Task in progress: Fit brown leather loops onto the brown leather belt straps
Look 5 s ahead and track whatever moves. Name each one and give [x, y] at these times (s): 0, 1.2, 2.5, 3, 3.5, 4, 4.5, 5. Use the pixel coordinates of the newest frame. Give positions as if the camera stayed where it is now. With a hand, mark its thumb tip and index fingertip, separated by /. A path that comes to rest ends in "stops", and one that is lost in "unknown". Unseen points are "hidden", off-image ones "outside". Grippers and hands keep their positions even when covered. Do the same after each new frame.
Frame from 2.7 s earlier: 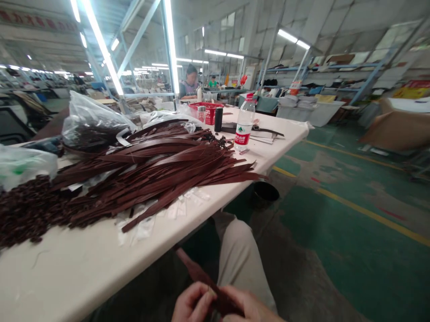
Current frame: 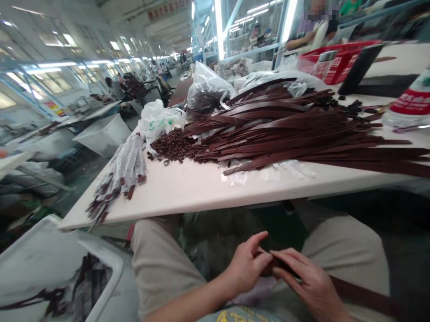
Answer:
brown leather belt strap: [346, 290] [273, 260] hidden hidden [328, 244] [342, 266] [341, 279] [342, 284]
small brown leather loop: hidden hidden hidden [180, 158] [214, 186] [250, 219] [256, 229] [248, 227]
left hand: [273, 259]/[267, 235] [267, 264]/[268, 258] [171, 169]/[174, 165] [183, 161]/[182, 160] [212, 186]/[213, 187] [250, 219]/[244, 212] [261, 239]/[258, 226] [249, 228]/[246, 224]

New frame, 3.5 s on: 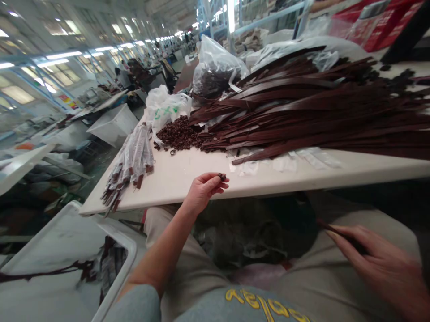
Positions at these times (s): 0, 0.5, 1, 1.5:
brown leather belt strap: [355, 243] [377, 274] [374, 288] [372, 291]
small brown leather loop: [222, 177] [263, 213] [269, 225] [260, 222]
left hand: [220, 178]/[221, 178] [262, 214]/[256, 205] [275, 235]/[271, 220] [261, 222]/[257, 218]
right hand: [334, 233]/[332, 231] [282, 225]/[277, 225] [276, 229]/[274, 235] [276, 237]/[274, 235]

